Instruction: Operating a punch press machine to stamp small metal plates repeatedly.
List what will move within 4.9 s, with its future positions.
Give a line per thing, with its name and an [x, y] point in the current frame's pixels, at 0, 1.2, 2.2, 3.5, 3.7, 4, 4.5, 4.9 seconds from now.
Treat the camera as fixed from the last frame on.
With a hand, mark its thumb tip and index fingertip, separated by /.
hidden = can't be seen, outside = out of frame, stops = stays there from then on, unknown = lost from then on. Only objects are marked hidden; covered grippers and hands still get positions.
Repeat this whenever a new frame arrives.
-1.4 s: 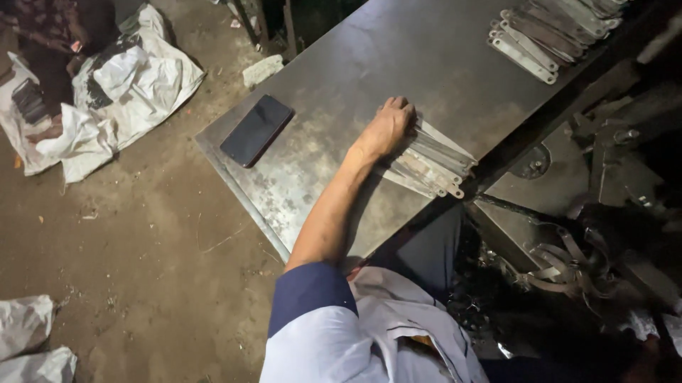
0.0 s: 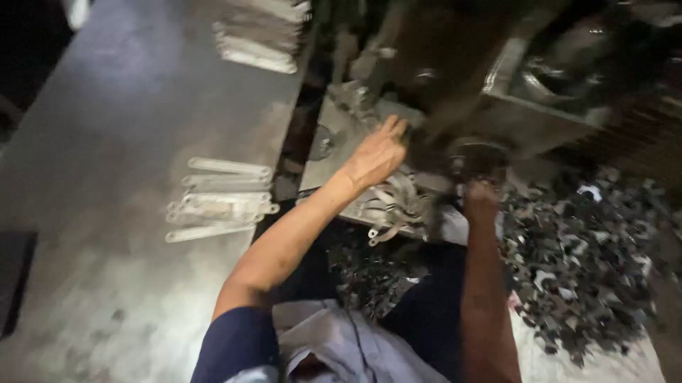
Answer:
metal strip with end holes: hidden [286, 176] [430, 162] hidden hidden hidden hidden hidden
metal strip with end holes: hidden hidden hidden [307, 173] [389, 173] [435, 150] [435, 149] hidden
left hand: [396, 158]/[398, 147] [282, 156]/[293, 144] [405, 153]/[399, 145] [288, 162]/[298, 142] [368, 150]/[368, 141] [396, 133]/[404, 128] [388, 152]/[392, 139] [218, 188]/[217, 161]
right hand: [473, 183]/[477, 175] [441, 224]/[441, 215] [492, 176]/[483, 166] [425, 204]/[427, 189] [423, 177]/[428, 172] [457, 177]/[451, 178] [476, 168]/[488, 163] [468, 215]/[470, 209]

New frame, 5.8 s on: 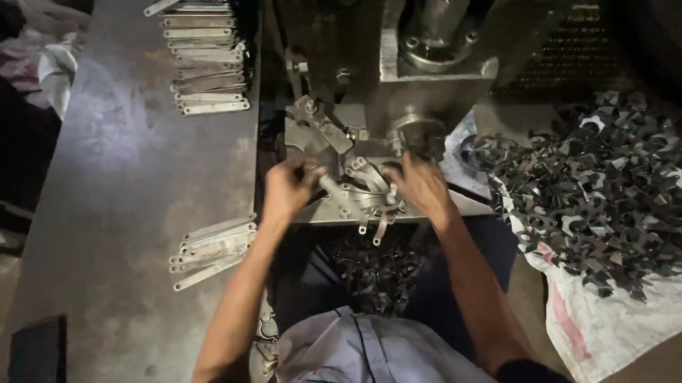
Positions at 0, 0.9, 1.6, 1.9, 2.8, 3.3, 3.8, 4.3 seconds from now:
metal strip with end holes: [335, 190] [393, 146] hidden hidden hidden hidden hidden hidden
metal strip with end holes: hidden hidden [233, 230] [223, 211] [385, 159] [397, 146] [398, 147] hidden
left hand: [320, 172]/[316, 167] [345, 165]/[349, 148] [185, 253]/[185, 231] [192, 230]/[183, 213] [357, 146]/[359, 140] [358, 153]/[360, 136] [361, 156]/[358, 148] [284, 209]/[289, 190]
right hand: [389, 170]/[400, 153] [477, 150]/[466, 150] [451, 201]/[452, 196] [442, 199]/[444, 192] [414, 175]/[403, 173] [430, 154]/[442, 138] [439, 152]/[452, 142] [480, 177]/[481, 173]

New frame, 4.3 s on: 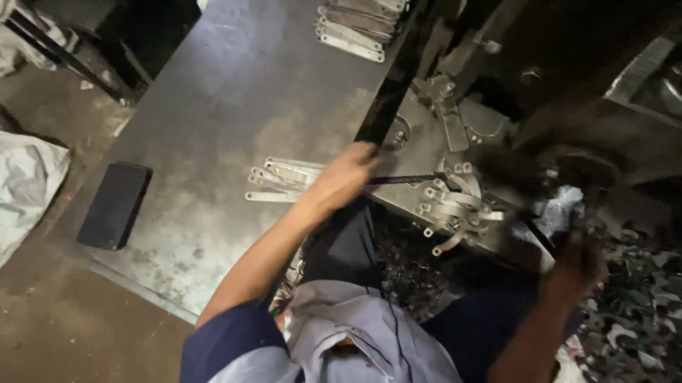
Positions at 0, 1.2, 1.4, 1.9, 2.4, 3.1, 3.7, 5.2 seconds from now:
bunch of curved metal clamps: [458, 207] [458, 207] [458, 207] [458, 207] [458, 207] [458, 207] [458, 207] [446, 217]
metal strip with end holes: hidden [451, 165] [480, 168] [499, 157] [508, 155] hidden hidden hidden
metal strip with end holes: hidden hidden hidden hidden hidden hidden [295, 165] [337, 184]
left hand: [373, 171]/[386, 155] [437, 139]/[436, 132] [471, 130]/[470, 128] [478, 129]/[483, 121] [472, 143]/[476, 130] [316, 165]/[320, 154] [265, 172]/[267, 161] [322, 177]/[330, 170]
right hand: [579, 231]/[578, 227] [495, 178]/[494, 176] [515, 191]/[498, 180] [526, 193]/[521, 189] [537, 178]/[563, 171] [550, 236]/[546, 231] [520, 236]/[526, 231] [429, 235]/[430, 209]

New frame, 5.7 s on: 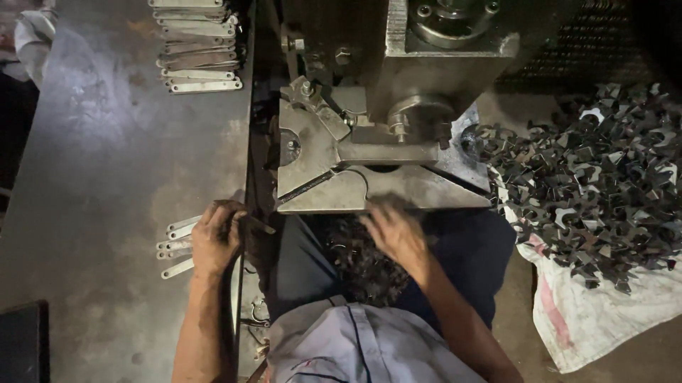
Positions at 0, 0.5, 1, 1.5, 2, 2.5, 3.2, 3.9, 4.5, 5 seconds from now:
metal strip with end holes: [252, 221] [263, 222] [374, 154] [396, 123] [401, 115] hidden hidden hidden [370, 183] hidden
metal strip with end holes: hidden hidden hidden hidden hidden [206, 214] [208, 218] [211, 212] [392, 128] [400, 122]
left hand: [236, 218]/[241, 208] [242, 215]/[243, 209] [344, 151]/[343, 146] [353, 128]/[353, 116] [362, 123]/[362, 111] [196, 214]/[200, 199] [187, 236]/[184, 227] [194, 231]/[191, 210] [353, 122]/[357, 117] [359, 132]/[359, 119]
right hand: [364, 221]/[367, 203] [374, 236]/[372, 215] [400, 184]/[390, 178] [452, 113]/[444, 100] [465, 123]/[454, 115] [459, 174]/[459, 176] [444, 189]/[446, 184] [422, 186]/[424, 175] [419, 149]/[416, 141] [457, 127]/[456, 121]

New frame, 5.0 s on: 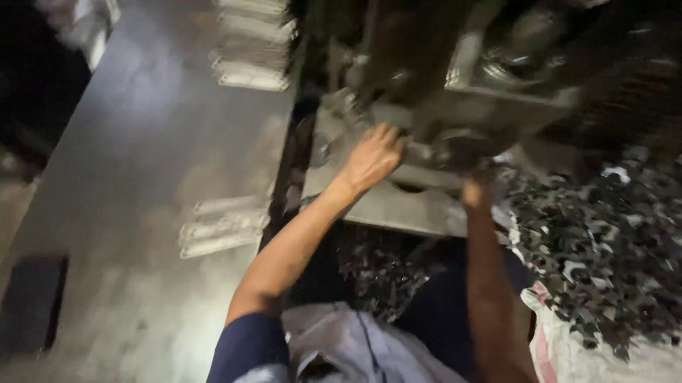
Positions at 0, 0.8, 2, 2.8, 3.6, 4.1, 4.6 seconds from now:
metal strip with end holes: [428, 152] hidden [402, 207] stops
metal strip with end holes: hidden [237, 224] [423, 161] hidden hidden [403, 231] [403, 231]
metal strip with end holes: hidden hidden [226, 214] [235, 221] [411, 167] [430, 159] hidden
left hand: [391, 157]/[392, 144] [198, 234]/[202, 218] [391, 154]/[388, 144] [204, 228]/[201, 218] [386, 150]/[387, 147] [391, 162]/[390, 151] [215, 229]/[218, 211]
right hand: [481, 165]/[480, 159] [462, 227]/[465, 221] [466, 170]/[469, 165] [462, 227]/[471, 224] [442, 190]/[437, 177] [466, 175]/[477, 162] [465, 234]/[469, 228]

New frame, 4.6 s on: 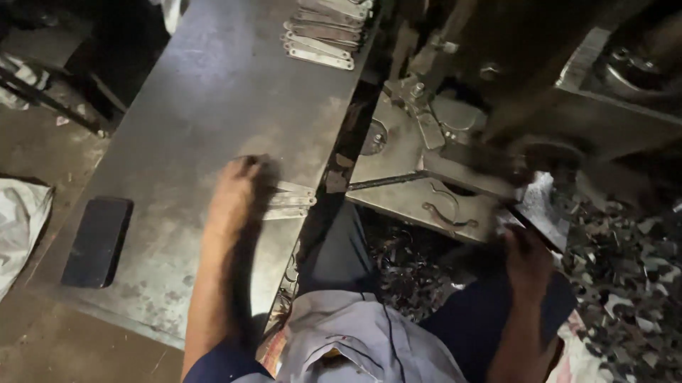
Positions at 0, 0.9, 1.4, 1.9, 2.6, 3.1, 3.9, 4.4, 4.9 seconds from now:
metal strip with end holes: [283, 186] [407, 190] [496, 153] hidden hidden hidden [451, 195] stops
metal strip with end holes: hidden hidden [278, 192] [278, 192] [281, 176] [436, 179] [482, 147] hidden hidden
metal strip with end holes: hidden hidden hidden hidden hidden [271, 190] [271, 190] [284, 190] [285, 194]
left hand: [263, 184]/[268, 167] [392, 159]/[391, 149] [455, 144]/[465, 134] [387, 193]/[402, 176] [248, 195]/[251, 179] [416, 150]/[414, 140] [428, 159]/[438, 143] [250, 196]/[253, 188] [256, 199]/[249, 188]
right hand: [512, 235]/[517, 229] [468, 174]/[484, 161] [533, 171]/[538, 171] [549, 207]/[554, 201] [507, 222]/[513, 217] [465, 171]/[489, 150] [551, 189]/[544, 187] [516, 223]/[521, 219] [510, 221]/[515, 216]

